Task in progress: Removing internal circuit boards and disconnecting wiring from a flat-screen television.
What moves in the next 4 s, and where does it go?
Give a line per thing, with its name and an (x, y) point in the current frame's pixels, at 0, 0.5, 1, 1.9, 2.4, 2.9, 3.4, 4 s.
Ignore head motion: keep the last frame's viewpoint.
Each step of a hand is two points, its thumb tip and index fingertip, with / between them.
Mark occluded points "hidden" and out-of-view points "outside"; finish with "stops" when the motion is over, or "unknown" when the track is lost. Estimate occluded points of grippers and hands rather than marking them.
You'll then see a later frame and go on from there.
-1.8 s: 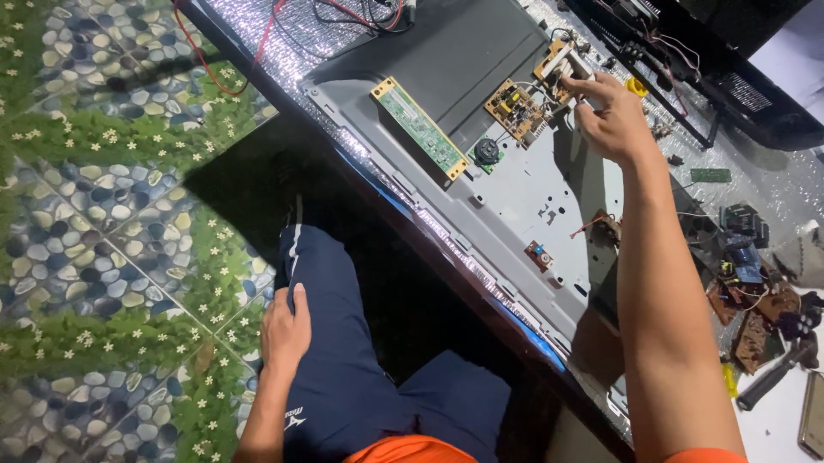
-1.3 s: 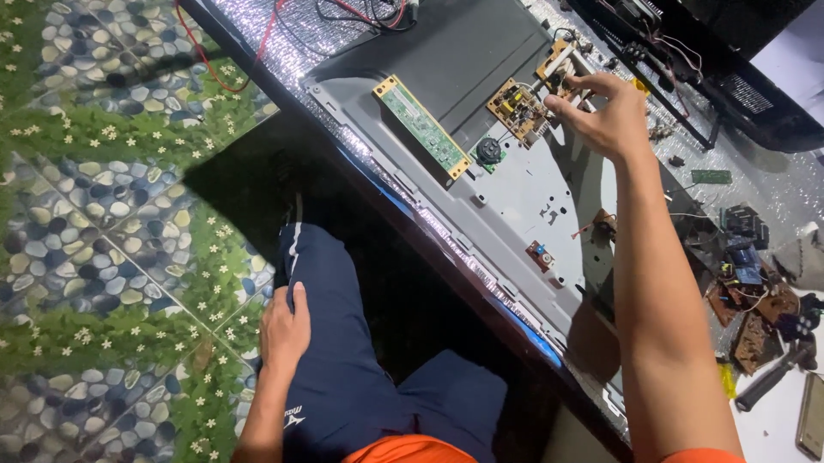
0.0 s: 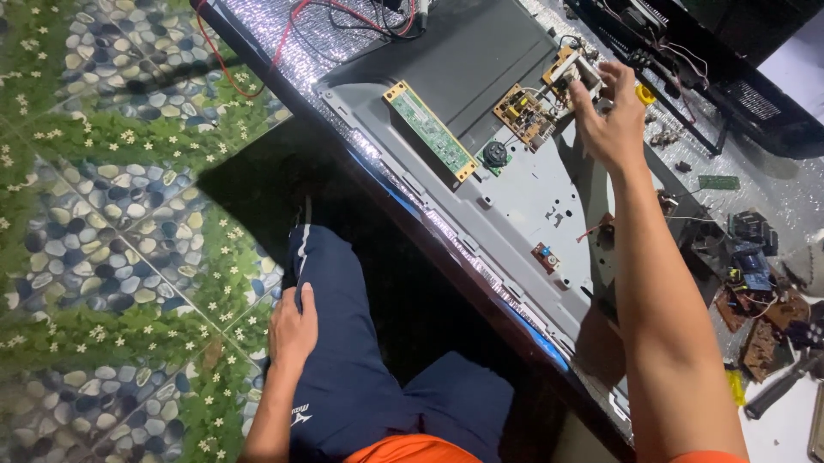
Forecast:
left hand: (306, 290)/(300, 294) (305, 290)/(298, 294) (327, 292)/(292, 290) (341, 284)/(300, 261) (342, 278)/(300, 259) stops
right hand: (573, 86)/(601, 65) (640, 74)/(651, 60) (727, 268)/(749, 224) (685, 232)/(689, 183) (597, 107)/(635, 49) (600, 112)/(612, 65) (604, 113)/(617, 59) (805, 295)/outside

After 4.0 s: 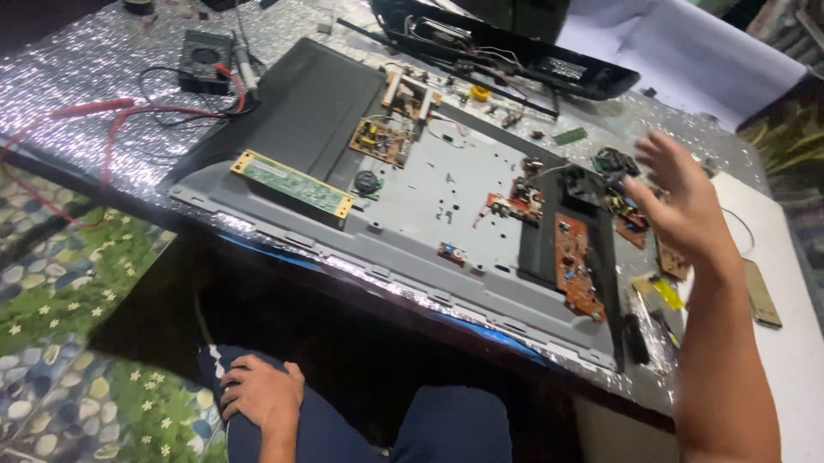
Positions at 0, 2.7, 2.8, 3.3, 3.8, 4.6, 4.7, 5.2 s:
small black transformer with yellow tape: hidden (662, 157) (677, 140) (629, 105) (585, 121) (687, 218) (685, 223) (663, 254)
left hand: (284, 365)/(231, 365) (317, 346)/(253, 335) (316, 343)/(256, 336) (319, 344)/(256, 339) (320, 348)/(255, 347) (324, 345)/(261, 340) stops
right hand: (627, 189)/(646, 134) (665, 165)/(669, 156) (682, 149)/(689, 136) (635, 119)/(640, 90) (595, 137)/(597, 103) (691, 232)/(702, 208) (689, 237)/(701, 213) (670, 264)/(680, 242)

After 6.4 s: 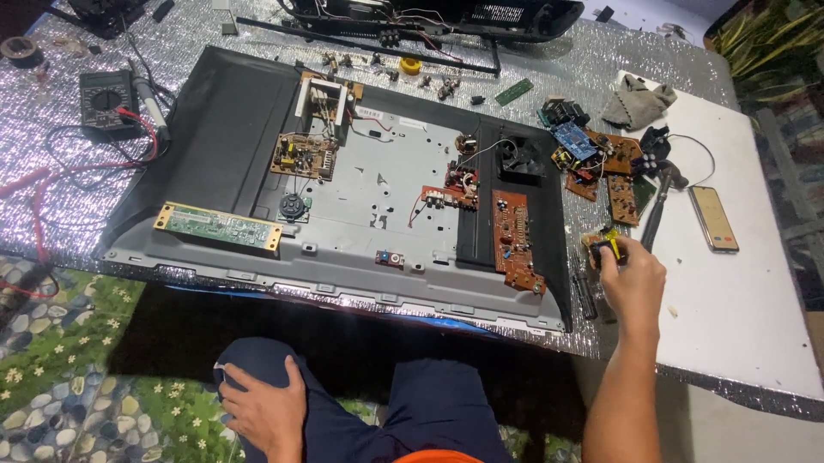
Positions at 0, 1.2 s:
right hand: (608, 253)/(621, 241) (558, 251)/(551, 235)

